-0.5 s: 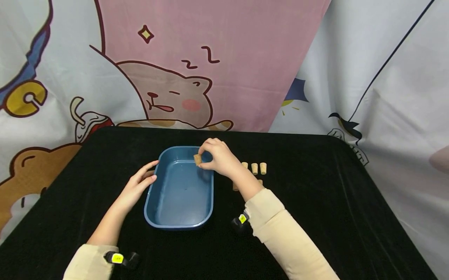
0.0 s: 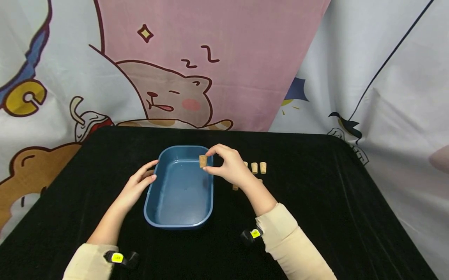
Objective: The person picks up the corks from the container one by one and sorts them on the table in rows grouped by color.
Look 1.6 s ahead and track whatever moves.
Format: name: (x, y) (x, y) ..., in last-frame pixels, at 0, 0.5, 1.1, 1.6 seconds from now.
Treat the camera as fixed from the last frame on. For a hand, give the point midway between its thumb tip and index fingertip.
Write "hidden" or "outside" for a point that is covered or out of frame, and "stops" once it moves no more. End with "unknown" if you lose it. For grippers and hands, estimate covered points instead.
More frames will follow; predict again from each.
brown cork: (203, 161) (219, 167) (247, 173) (261, 177)
right hand: (210, 162) (227, 170) (256, 176) (270, 181)

